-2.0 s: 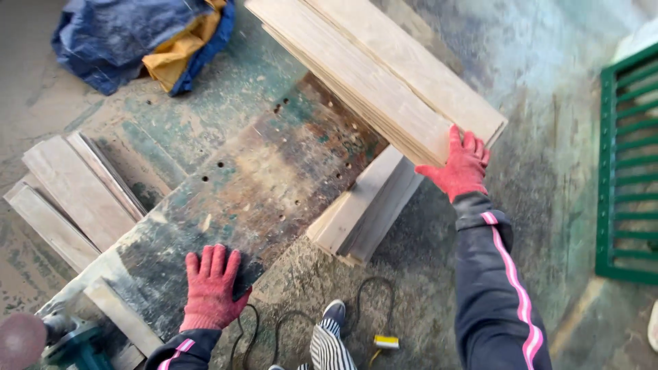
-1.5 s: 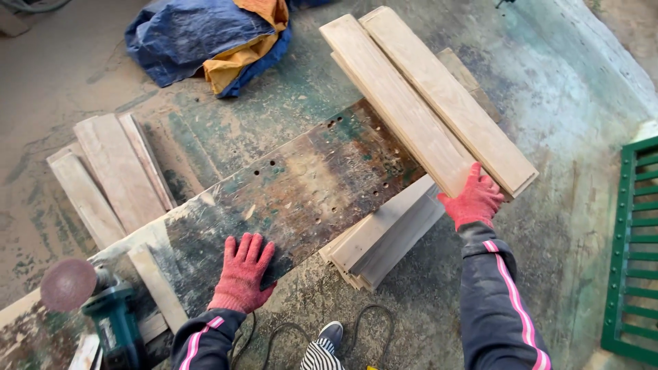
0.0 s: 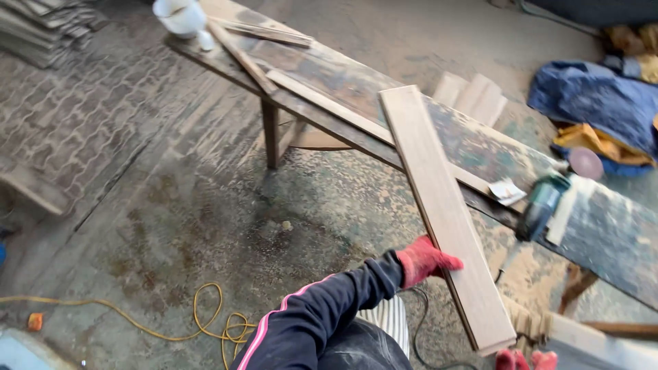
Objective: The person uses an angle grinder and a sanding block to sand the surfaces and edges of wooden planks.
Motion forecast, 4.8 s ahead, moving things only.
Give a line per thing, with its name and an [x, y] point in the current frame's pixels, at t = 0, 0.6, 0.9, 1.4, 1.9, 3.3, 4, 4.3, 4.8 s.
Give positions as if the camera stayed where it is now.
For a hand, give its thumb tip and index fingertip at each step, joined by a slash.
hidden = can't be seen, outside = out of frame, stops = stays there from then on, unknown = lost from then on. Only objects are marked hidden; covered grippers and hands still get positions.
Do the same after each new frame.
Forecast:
small stack of light wooden planks: [445, 216] [378, 146] [365, 112] [361, 107] [336, 122] [326, 115] stops
teal angle grinder with sanding disc: [547, 197] [547, 197] [547, 197] [547, 197] [547, 197] [437, 124] [346, 138] [348, 129] [338, 126]
left hand: [461, 266]/[460, 250] [388, 159]/[391, 156] [373, 125]/[371, 132] [363, 102]/[358, 85] [383, 120]/[373, 106] [431, 120]/[456, 114] [336, 127]/[349, 127] [344, 121]/[358, 127] [346, 124]/[350, 128]
right hand: [505, 342]/[518, 344] [451, 205]/[447, 197] [443, 159]/[441, 155] [437, 137]/[451, 136] [518, 207]/[539, 210] [423, 139]/[429, 131] [323, 157]/[335, 150] [321, 146]/[341, 144] [308, 155]/[328, 157]

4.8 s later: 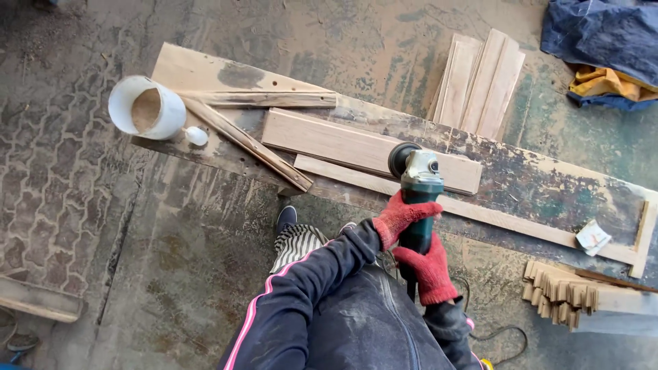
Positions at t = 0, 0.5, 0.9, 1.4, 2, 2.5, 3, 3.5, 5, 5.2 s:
teal angle grinder with sanding disc: [419, 200] [384, 180] [384, 182] [365, 173] [333, 164] [299, 154] [321, 155] [378, 171] [297, 166] [293, 161]
left hand: [442, 208]/[427, 193] [400, 202]/[388, 189] [397, 204]/[386, 189] [380, 194]/[370, 183] [346, 178]/[339, 172] [314, 165]/[308, 164] [336, 169]/[329, 165] [391, 193]/[381, 182] [307, 179]/[302, 174] [303, 173]/[299, 170]
right hand: [391, 249]/[411, 241] [353, 224]/[372, 220] [355, 224]/[372, 221] [339, 220]/[358, 215] [309, 210]/[328, 204] [272, 203]/[295, 191] [293, 205]/[316, 196] [343, 214]/[364, 212] [265, 218]/[291, 206] [268, 217]/[293, 203]

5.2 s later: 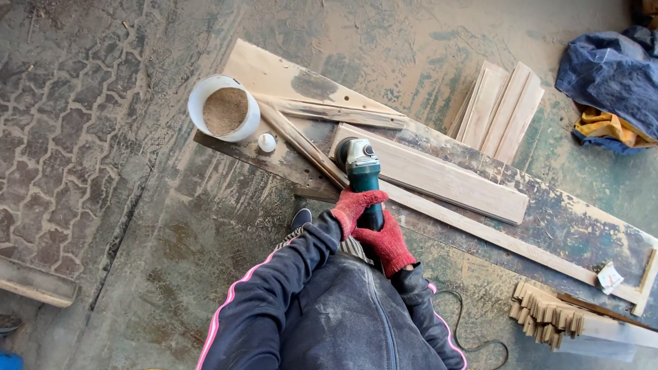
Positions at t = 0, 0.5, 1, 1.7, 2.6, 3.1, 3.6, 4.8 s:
teal angle grinder with sanding disc: [364, 180] [425, 196] [424, 196] [368, 177] [415, 195] [369, 187] [365, 183] [374, 179]
left hand: [385, 196]/[371, 191] [443, 218]/[427, 206] [441, 215]/[424, 206] [387, 188]/[375, 184] [431, 214]/[417, 204] [389, 199]/[377, 195] [388, 196]/[375, 191] [392, 193]/[380, 188]
right hand: [345, 235]/[365, 224] [395, 242]/[412, 240] [399, 240]/[416, 238] [356, 228]/[374, 219] [392, 241]/[409, 237] [352, 243]/[372, 228] [349, 241]/[369, 227] [359, 231]/[376, 222]

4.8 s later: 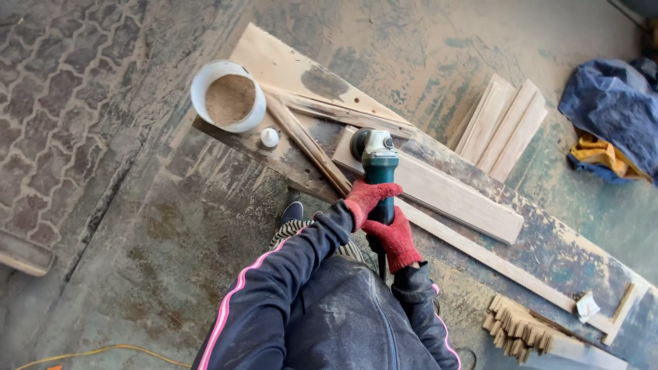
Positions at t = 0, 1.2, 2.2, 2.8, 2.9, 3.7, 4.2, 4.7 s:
teal angle grinder with sanding disc: [379, 173] [431, 210] [390, 188] [451, 221] [446, 218] [403, 201] [436, 204] [406, 181]
left hand: [396, 189]/[383, 182] [445, 233]/[430, 219] [411, 208]/[397, 198] [466, 246]/[449, 230] [460, 244]/[445, 229] [425, 220]/[409, 209] [451, 227]/[435, 215] [427, 198]/[411, 191]
right hand: [360, 224]/[377, 217] [398, 250]/[413, 251] [360, 240]/[382, 231] [413, 255]/[428, 257] [410, 255]/[426, 256] [377, 248]/[397, 241] [402, 246]/[420, 245] [380, 230]/[399, 224]

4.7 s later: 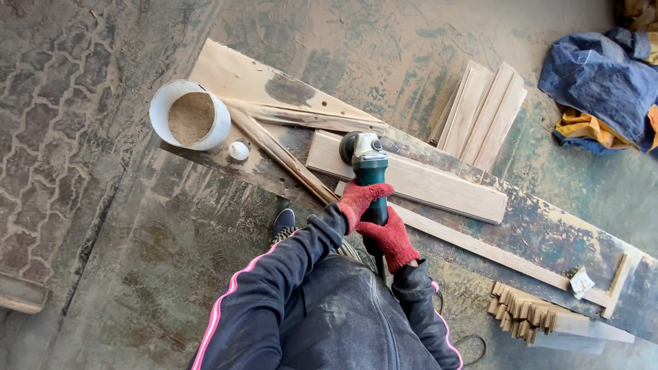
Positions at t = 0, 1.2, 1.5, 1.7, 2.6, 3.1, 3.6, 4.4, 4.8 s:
teal angle grinder with sanding disc: [370, 175] [332, 170] [335, 170] [358, 177] [372, 189] [335, 182] [374, 191] [369, 176] [404, 184]
left hand: [392, 189]/[378, 184] [358, 179]/[345, 176] [359, 180]/[347, 177] [380, 192]/[369, 186] [395, 206]/[380, 197] [360, 194]/[347, 189] [393, 209]/[381, 199] [389, 191]/[377, 184] [420, 202]/[406, 193]
right hand: [348, 228]/[369, 219] [317, 231]/[338, 216] [318, 231]/[340, 217] [337, 234]/[359, 224] [347, 244]/[367, 233] [321, 243]/[342, 226] [351, 243]/[370, 236] [345, 229]/[365, 220] [370, 230]/[389, 229]

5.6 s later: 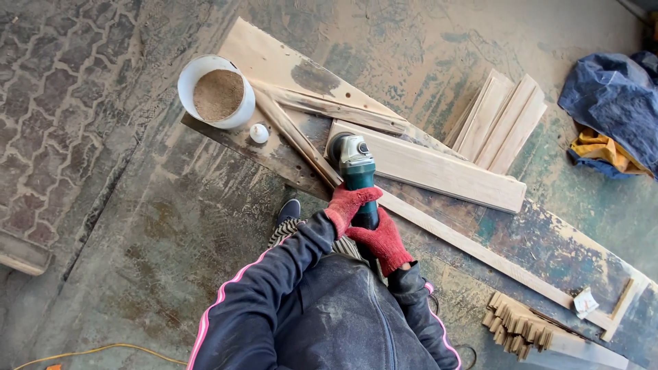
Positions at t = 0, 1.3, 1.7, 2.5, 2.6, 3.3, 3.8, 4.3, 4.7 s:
small stack of light wooden planks: [426, 168] [426, 168] [426, 168] [426, 168] [435, 169] [483, 173] [418, 164] [411, 168] [404, 167]
teal angle grinder with sanding disc: [359, 178] [356, 173] [381, 176] [513, 317] [516, 343] [501, 369] [515, 338] [519, 327] [507, 318]
left hand: [382, 195]/[370, 187] [375, 183]/[362, 181] [401, 190]/[387, 184] [462, 240]/[472, 213] [442, 201]/[464, 157] [480, 177]/[478, 169] [437, 185]/[430, 181] [418, 180]/[414, 181] [415, 162]/[403, 148]
right hand: [336, 232]/[359, 221] [338, 230]/[359, 218] [355, 228]/[375, 219] [473, 327]/[482, 303] [476, 350]/[487, 325] outside/[476, 348] [477, 351]/[485, 323] [479, 345]/[486, 314] [473, 343]/[477, 310]

